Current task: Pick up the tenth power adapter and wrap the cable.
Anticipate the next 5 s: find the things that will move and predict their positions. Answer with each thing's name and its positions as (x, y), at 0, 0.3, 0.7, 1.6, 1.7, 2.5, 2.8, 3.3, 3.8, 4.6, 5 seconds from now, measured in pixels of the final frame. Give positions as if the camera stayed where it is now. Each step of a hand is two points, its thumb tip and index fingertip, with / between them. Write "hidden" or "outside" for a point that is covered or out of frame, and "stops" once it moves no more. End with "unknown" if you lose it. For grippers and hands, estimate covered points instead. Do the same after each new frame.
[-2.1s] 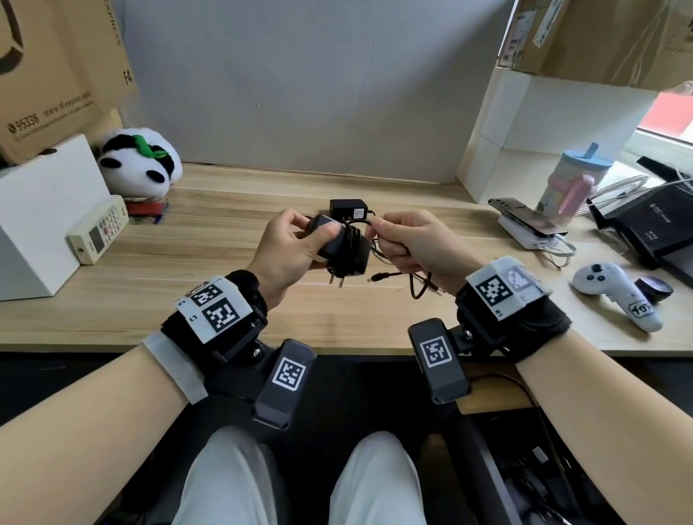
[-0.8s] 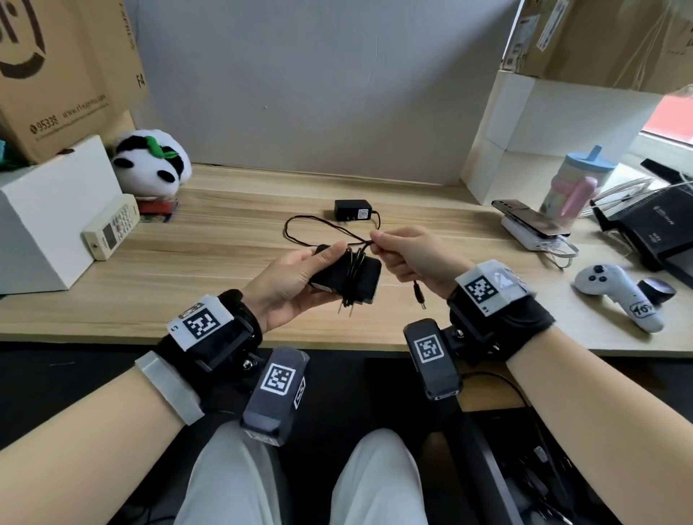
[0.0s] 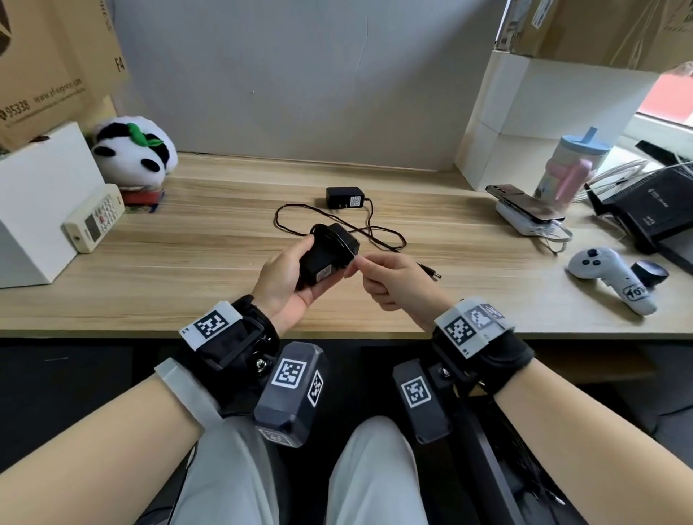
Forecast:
black power adapter with cable: (326, 254) (327, 257) (330, 261) (335, 270) (332, 273) (342, 278) (343, 288) (336, 292) (335, 295) (343, 304) (348, 304)
left hand: (316, 237)/(333, 244) (313, 217)/(349, 248) (326, 226)/(351, 245) (325, 243)/(339, 241) (324, 246)/(338, 246) (335, 257)/(349, 249) (338, 265)/(350, 264) (334, 274)/(327, 261) (334, 282)/(339, 270) (347, 269)/(356, 284) (352, 288)/(357, 278)
right hand: (356, 258)/(347, 279) (362, 259)/(354, 281) (356, 272)/(349, 289) (372, 221)/(363, 227) (368, 227)/(358, 237) (353, 261)/(356, 266) (351, 268)/(352, 276) (349, 288)/(353, 289) (342, 278)/(344, 279) (351, 281)/(341, 260) (360, 276)/(339, 275)

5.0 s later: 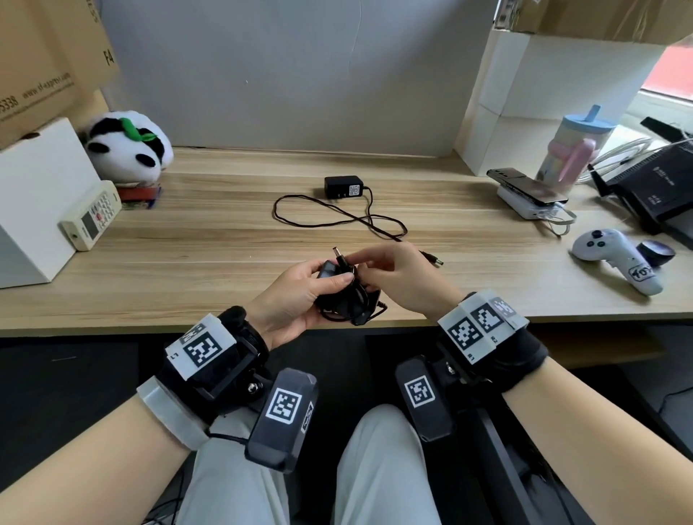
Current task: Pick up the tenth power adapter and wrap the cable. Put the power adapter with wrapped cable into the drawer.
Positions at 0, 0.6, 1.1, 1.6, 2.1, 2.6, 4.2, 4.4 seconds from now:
black power adapter with cable: (349, 293) (354, 288) (351, 281) (361, 271) (404, 296) (553, 404) (558, 505) (558, 505)
left hand: (352, 277)/(357, 268) (340, 265)/(352, 267) (341, 256)/(342, 266) (343, 256)/(350, 259) (392, 269)/(397, 277) (576, 358)/(557, 366) (504, 445)/(499, 452) (511, 417)/(510, 426)
right hand: (360, 265)/(339, 264) (370, 226)/(373, 239) (379, 218)/(386, 220) (401, 223)/(399, 231) (423, 253)/(411, 266) (566, 368)/(544, 375) (568, 489)/(575, 497) (589, 462)/(580, 464)

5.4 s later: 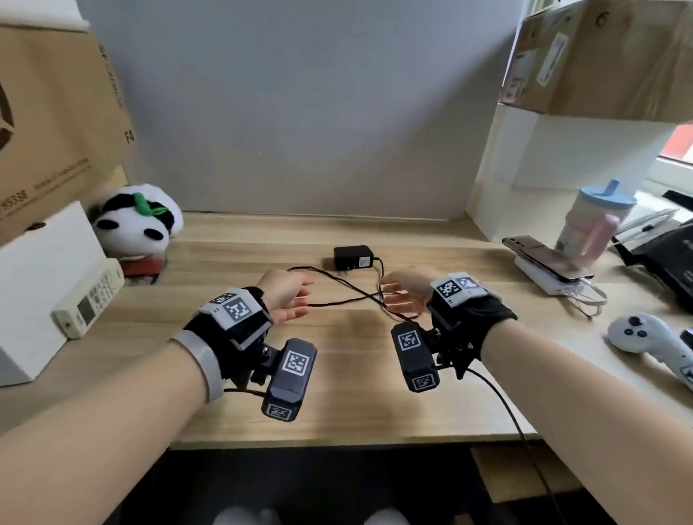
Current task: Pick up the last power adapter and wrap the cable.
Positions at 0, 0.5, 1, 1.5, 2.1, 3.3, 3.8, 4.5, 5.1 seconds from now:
black power adapter with cable: (353, 258) (353, 258) (346, 278) (300, 252) (249, 242) (341, 268) (332, 193) (334, 202) (351, 209)
left hand: (312, 283)/(316, 285) (303, 275)/(308, 276) (345, 252)/(364, 279) (310, 240)/(318, 254) (254, 239)/(262, 246) (338, 257)/(337, 250) (327, 183)/(321, 192) (322, 191)/(323, 198) (335, 190)/(340, 198)
right hand: (383, 284)/(380, 288) (376, 266)/(372, 269) (348, 310)/(337, 319) (427, 301)/(436, 326) (481, 246)/(468, 238) (357, 217)/(364, 230) (346, 189)/(341, 207) (352, 216)/(353, 228) (359, 225)/(362, 229)

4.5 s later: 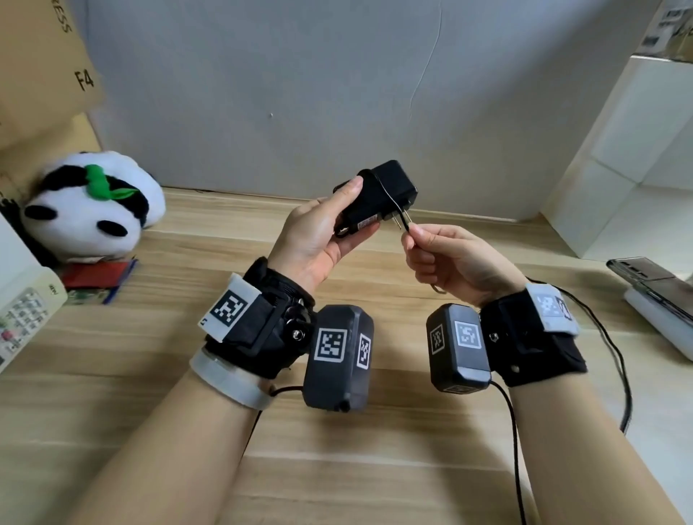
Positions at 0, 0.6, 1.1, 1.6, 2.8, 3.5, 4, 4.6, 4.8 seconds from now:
black power adapter with cable: (375, 197) (398, 208) (403, 237) (370, 200) (369, 189) (415, 242) (373, 201) (389, 202) (406, 240)
left hand: (361, 182)/(360, 192) (383, 182)/(389, 195) (407, 226)/(403, 202) (357, 186)/(366, 200) (357, 174)/(366, 185) (410, 211)/(411, 215) (367, 177)/(368, 198) (377, 167)/(391, 187) (411, 206)/(405, 213)
right hand: (407, 227)/(410, 249) (413, 237)/(421, 248) (428, 200)/(433, 222) (402, 219)/(402, 243) (415, 210)/(415, 242) (445, 190)/(450, 220) (417, 206)/(397, 226) (415, 215)/(421, 244) (428, 201)/(436, 228)

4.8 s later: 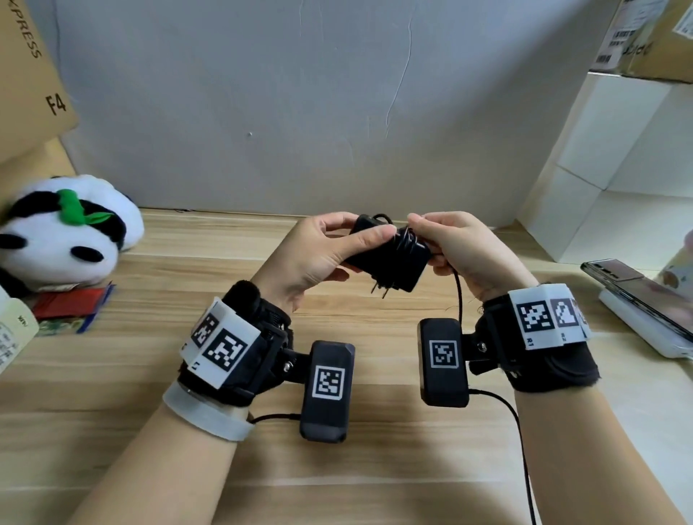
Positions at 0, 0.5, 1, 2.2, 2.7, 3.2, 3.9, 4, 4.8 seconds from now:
black power adapter with cable: (388, 254) (347, 221) (360, 208) (380, 252) (376, 222) (363, 221) (367, 231) (370, 232) (376, 250)
left hand: (390, 222)/(384, 228) (344, 195)/(339, 217) (337, 183)/(361, 202) (381, 203)/(412, 241) (360, 211)/(386, 216) (362, 219)/(363, 208) (371, 236)/(362, 214) (375, 238)/(364, 215) (380, 248)/(389, 228)
right hand: (406, 216)/(416, 242) (394, 218)/(374, 242) (391, 224)/(392, 252) (376, 249)/(397, 266) (399, 207)/(402, 211) (397, 207)/(385, 192) (403, 219)/(389, 220) (401, 221)/(390, 222) (396, 234)/(387, 236)

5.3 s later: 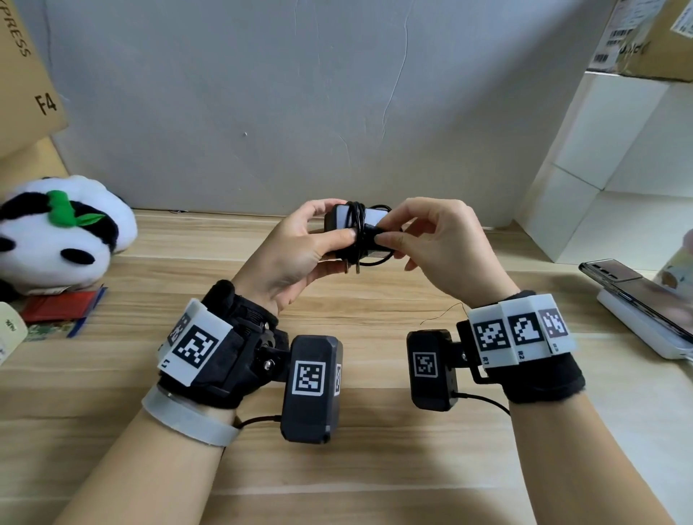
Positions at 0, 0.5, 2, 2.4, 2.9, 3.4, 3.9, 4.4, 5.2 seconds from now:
black power adapter with cable: (358, 232) (370, 236) (361, 244) (364, 263) (360, 251) (368, 252) (366, 244) (361, 233) (372, 238)
left hand: (354, 233)/(356, 203) (362, 234)/(368, 215) (353, 247)/(366, 211) (353, 268)/(373, 231) (351, 239)/(364, 220) (365, 234)/(376, 221) (362, 242)/(368, 222) (362, 233)/(351, 214) (356, 228)/(362, 226)
right hand: (379, 237)/(380, 235) (380, 222)/(381, 222) (373, 242)/(372, 239) (371, 251)/(368, 251) (374, 236)/(373, 237) (376, 236)/(374, 236) (373, 228)/(373, 218) (366, 215)/(374, 207) (383, 195)/(394, 198)

